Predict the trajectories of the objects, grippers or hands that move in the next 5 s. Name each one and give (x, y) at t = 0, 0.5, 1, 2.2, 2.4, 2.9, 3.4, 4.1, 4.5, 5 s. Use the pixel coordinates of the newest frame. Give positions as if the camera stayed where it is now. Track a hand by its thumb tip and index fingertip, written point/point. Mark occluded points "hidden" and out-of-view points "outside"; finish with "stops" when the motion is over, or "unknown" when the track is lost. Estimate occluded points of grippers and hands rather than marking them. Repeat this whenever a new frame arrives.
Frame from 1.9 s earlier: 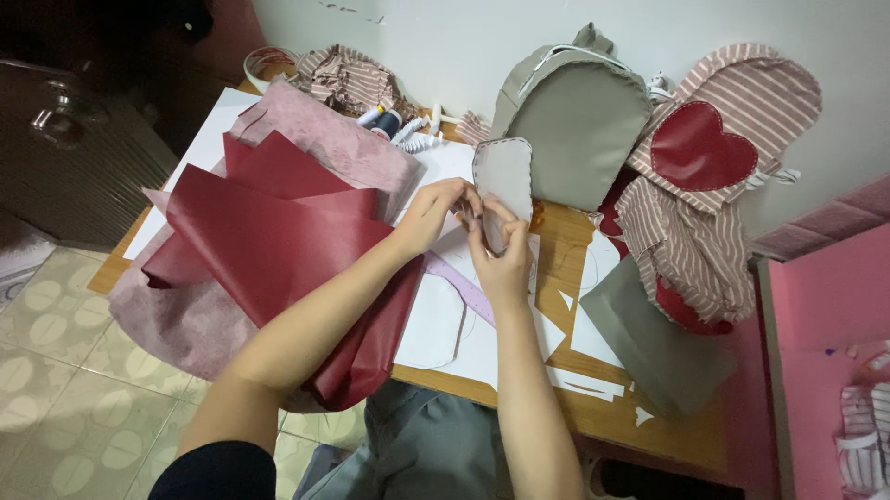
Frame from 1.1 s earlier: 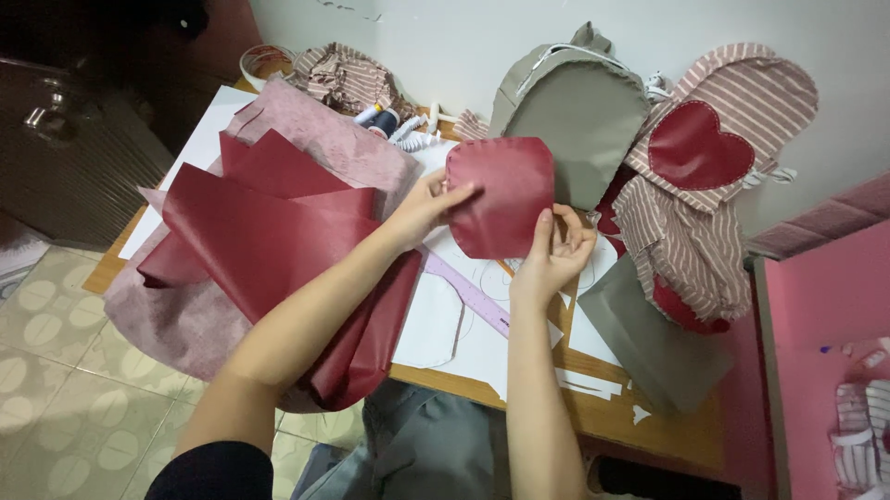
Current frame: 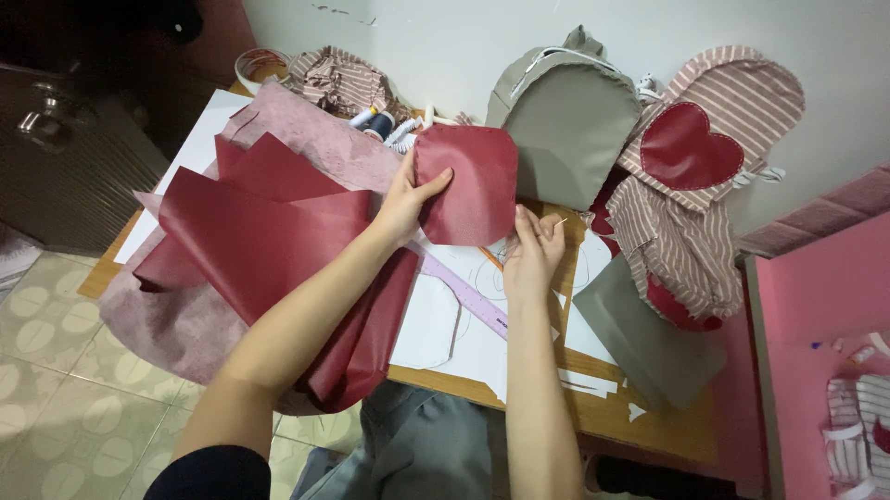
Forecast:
small red leather panel with stitched white backing: (467, 185) (461, 180) (470, 185) (463, 168) (466, 172) (464, 179) (439, 190) (427, 209) stops
left hand: (457, 169)/(438, 134) (448, 164)/(437, 134) (455, 172)/(438, 135) (457, 174)/(430, 130) (457, 174)/(429, 128) (470, 191)/(446, 138) (468, 192)/(431, 133) (436, 180)/(410, 172) (434, 181)/(406, 173) (425, 178)/(400, 173)
right hand: (525, 210)/(546, 230) (514, 206)/(544, 229) (526, 209)/(546, 233) (496, 212)/(516, 251) (499, 213)/(518, 254) (493, 215)/(509, 257) (464, 219)/(487, 254) (450, 232)/(481, 242) stops

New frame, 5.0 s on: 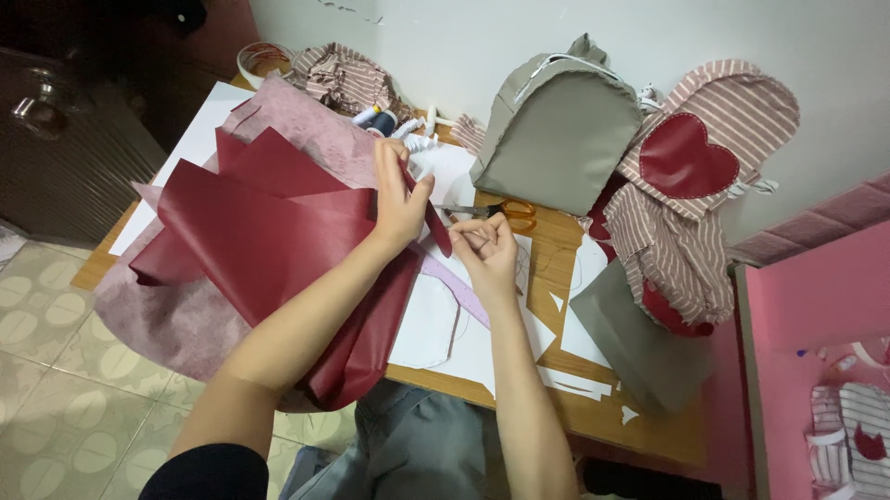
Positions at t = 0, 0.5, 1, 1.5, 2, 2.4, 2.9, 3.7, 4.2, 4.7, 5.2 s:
small red leather panel with stitched white backing: (428, 212) (432, 209) (446, 193) (448, 194) (444, 202) (443, 202) (462, 195) (493, 187) (476, 196) (505, 205) (497, 200)
left hand: (429, 176)/(404, 169) (430, 173)/(403, 168) (476, 197)/(434, 152) (482, 207)/(440, 148) (454, 172)/(430, 157) (431, 157)/(428, 157) (434, 154)/(435, 151) (457, 183)/(446, 150) (432, 169)/(432, 172) (451, 194)/(467, 206) (490, 213)/(496, 169)
right hand: (451, 236)/(485, 241) (458, 231)/(491, 240) (479, 222)/(504, 242) (483, 221)/(504, 242) (481, 224)/(503, 246) (479, 221)/(503, 246) (503, 218)/(524, 243) (536, 217)/(555, 245) (569, 235)/(551, 238) (546, 220)/(558, 247) (520, 226)/(526, 259)

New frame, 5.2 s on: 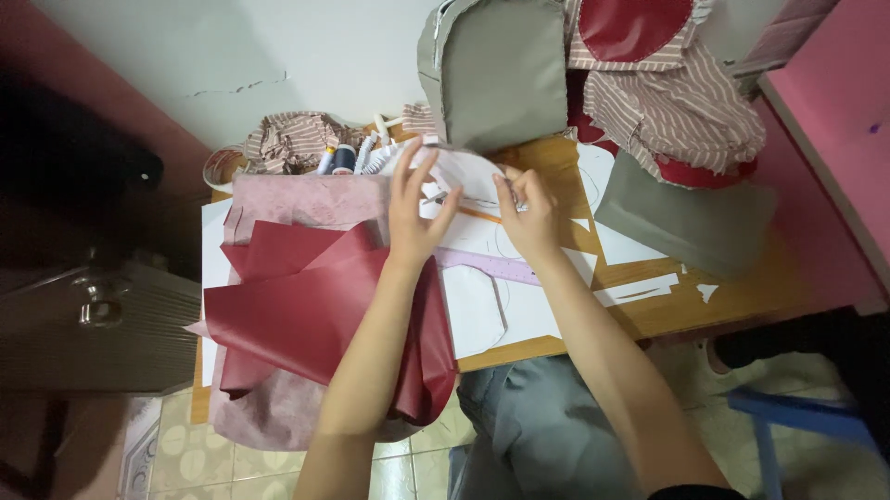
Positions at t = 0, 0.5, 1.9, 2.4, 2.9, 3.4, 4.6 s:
small red leather panel with stitched white backing: (459, 169) (463, 173) (446, 151) (448, 154) (451, 158) (464, 156) (475, 174)
left hand: (458, 185)/(435, 146) (434, 178)/(431, 171) (405, 161)/(394, 178) (408, 164)/(399, 172) (412, 164)/(402, 173) (423, 166)/(417, 176) (445, 174)/(442, 176)
right hand: (495, 177)/(517, 203) (524, 181)/(514, 194) (533, 165)/(528, 139) (529, 169)/(528, 149) (528, 169)/(527, 157) (517, 165)/(509, 150) (485, 166)/(495, 180)

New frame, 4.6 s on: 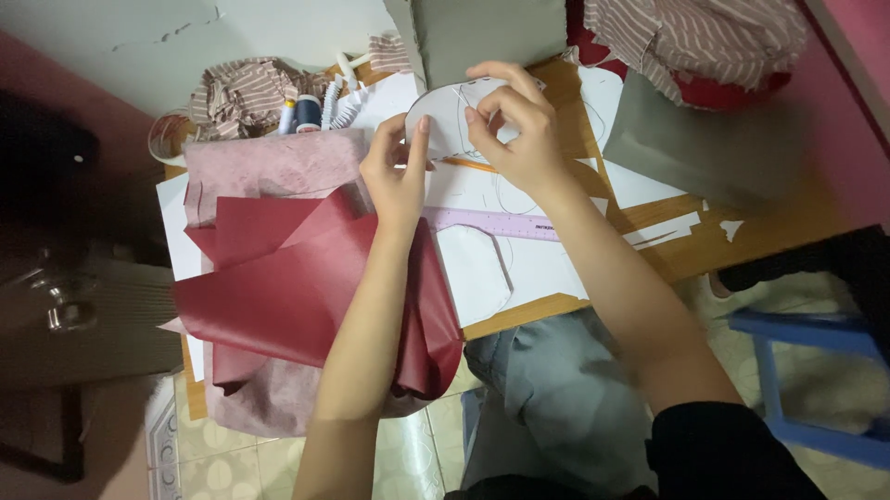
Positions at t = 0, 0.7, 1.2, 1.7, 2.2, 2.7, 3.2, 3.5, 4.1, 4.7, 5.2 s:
sewing needle with dark thread: (464, 100) (467, 95) (469, 95) (470, 95) (469, 93) stops
right hand: (470, 110)/(484, 127) (475, 105)/(488, 124) (475, 101)/(489, 123) (474, 103)/(485, 122) (474, 102)/(487, 121) (479, 103)/(485, 115) (479, 98)/(482, 115) stops

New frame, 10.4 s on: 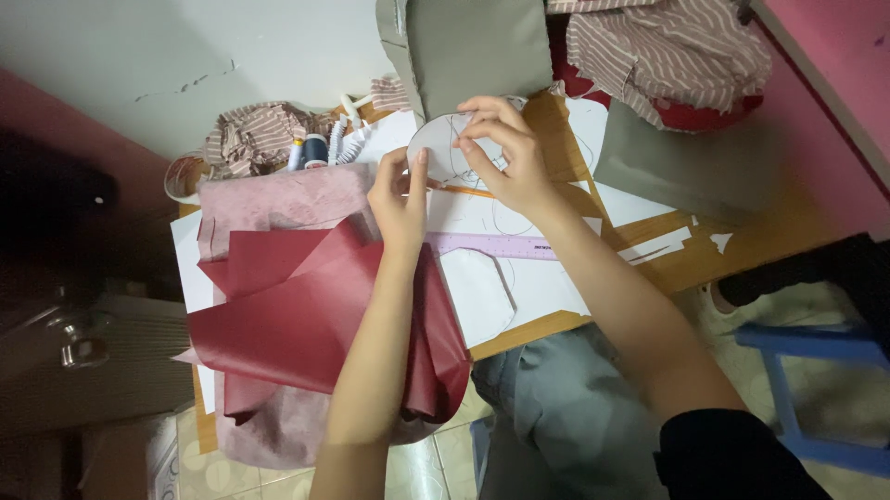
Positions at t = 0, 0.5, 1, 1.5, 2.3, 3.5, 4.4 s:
sewing needle with dark thread: (453, 132) (454, 127) (455, 117) (456, 106) hidden hidden hidden
left hand: (422, 157)/(419, 152) (425, 158)/(422, 152) (429, 161)/(428, 156) (437, 163)/(437, 156) (434, 157)/(434, 147) (426, 156)/(423, 151) (421, 158)/(428, 161)
right hand: (461, 141)/(457, 144) (458, 138)/(458, 138) (463, 132)/(466, 135) (467, 128)/(472, 132) (454, 141)/(447, 135) (446, 153)/(438, 151) (443, 166)/(431, 163)

